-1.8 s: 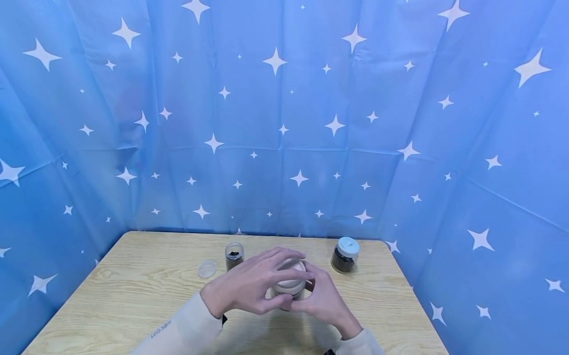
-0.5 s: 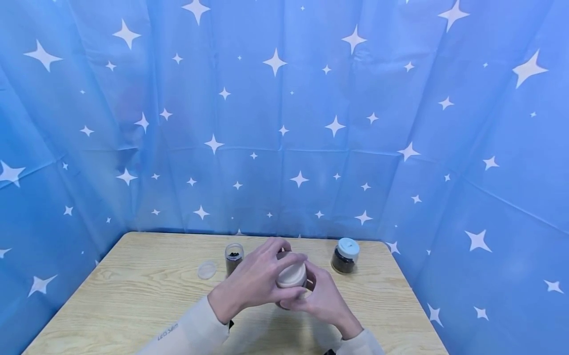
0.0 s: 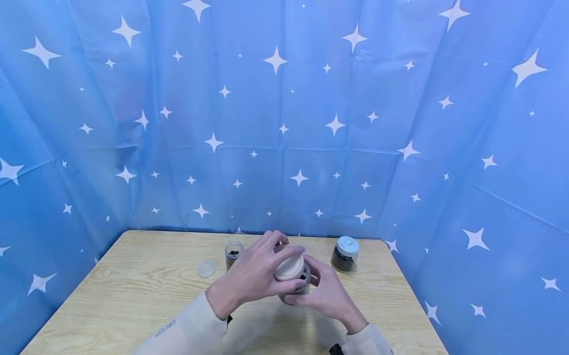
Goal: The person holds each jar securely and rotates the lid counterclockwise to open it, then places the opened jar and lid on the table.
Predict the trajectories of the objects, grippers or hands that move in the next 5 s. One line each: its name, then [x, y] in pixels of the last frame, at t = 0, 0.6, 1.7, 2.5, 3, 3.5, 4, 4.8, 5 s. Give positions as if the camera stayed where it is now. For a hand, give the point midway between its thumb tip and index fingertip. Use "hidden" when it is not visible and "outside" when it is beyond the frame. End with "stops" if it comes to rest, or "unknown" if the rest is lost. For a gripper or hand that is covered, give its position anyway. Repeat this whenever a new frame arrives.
white round lid: [288, 265] [277, 257] [273, 263] [270, 269] stops
wide clear plastic jar of tea leaves: [295, 286] [298, 282] [308, 278] [305, 273] [305, 271] [302, 270] [303, 266] stops
left hand: [311, 268] [299, 259] [293, 263] [286, 274] [287, 279] [286, 275] [286, 272] [284, 277] [285, 279]
right hand: [293, 277] [299, 277] [312, 273] [307, 270] [307, 268] [305, 267] [305, 264] stops

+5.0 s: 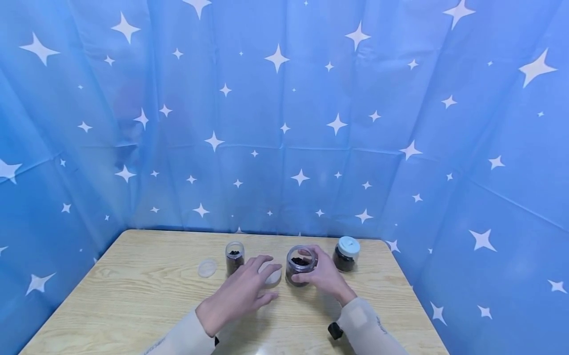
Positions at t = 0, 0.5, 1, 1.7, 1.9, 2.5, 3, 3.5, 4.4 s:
left hand: [286, 280] [290, 283] [292, 286] [296, 292] [300, 294] [313, 300] [324, 303] [327, 305] [332, 302]
right hand: [303, 262] [304, 260] [315, 260] [343, 251] [349, 251] [361, 250] [358, 251] [355, 252] [349, 259]

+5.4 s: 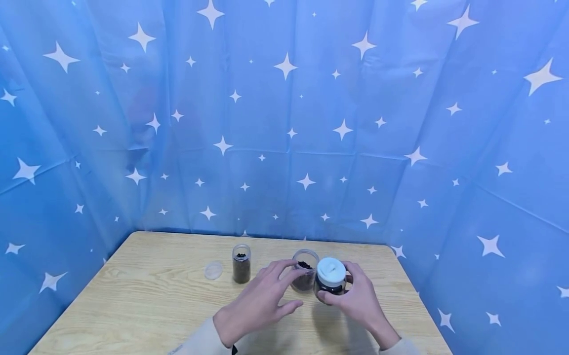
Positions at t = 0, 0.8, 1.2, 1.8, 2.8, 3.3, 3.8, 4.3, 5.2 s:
light blue lid: [331, 271] [300, 286] [295, 286] [293, 292] [294, 285] [296, 284] [294, 287] [294, 293] [295, 294]
round glass jar with dark contents: [329, 290] [301, 302] [296, 303] [294, 309] [295, 302] [296, 301] [295, 304] [295, 311] [297, 312]
left hand: [311, 286] [311, 291] [310, 290] [307, 304] [313, 291] [315, 290] [314, 292] [311, 301] [309, 301]
right hand: [333, 277] [301, 291] [295, 291] [291, 298] [292, 290] [295, 291] [293, 293] stops

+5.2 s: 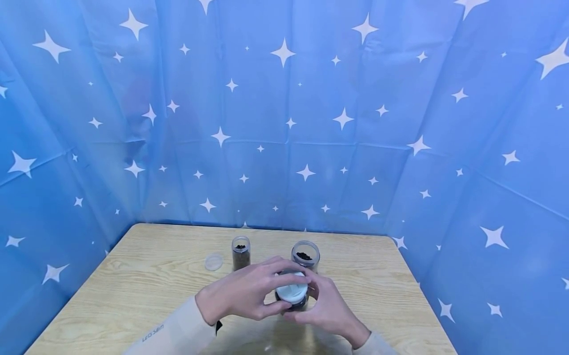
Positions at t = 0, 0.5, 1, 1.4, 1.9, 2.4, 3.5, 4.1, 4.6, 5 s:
left hand: [306, 295] [305, 291] [308, 281] [308, 281] [309, 282] [308, 283] [303, 294] [307, 288] [308, 282] [308, 283]

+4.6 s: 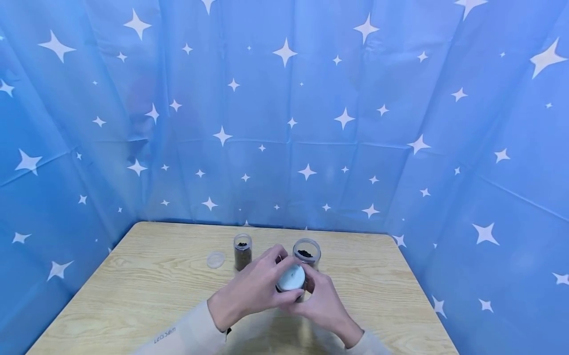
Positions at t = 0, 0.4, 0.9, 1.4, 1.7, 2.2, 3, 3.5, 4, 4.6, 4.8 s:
left hand: [310, 279] [309, 280] [310, 281] [309, 286] [308, 296] [308, 294] [310, 283] [310, 282] [310, 279] [308, 291] [307, 296]

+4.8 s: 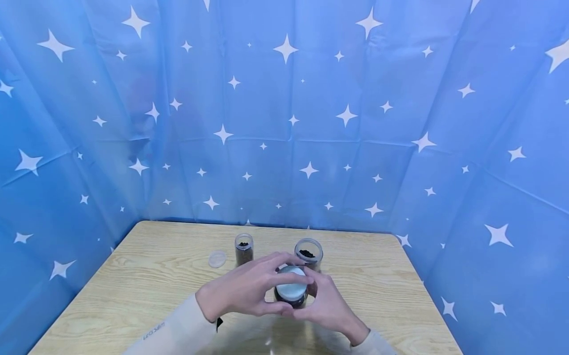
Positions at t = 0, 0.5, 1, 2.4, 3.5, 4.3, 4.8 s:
left hand: [308, 298] [307, 296] [307, 296] [315, 288] [307, 297] [309, 293] [308, 288]

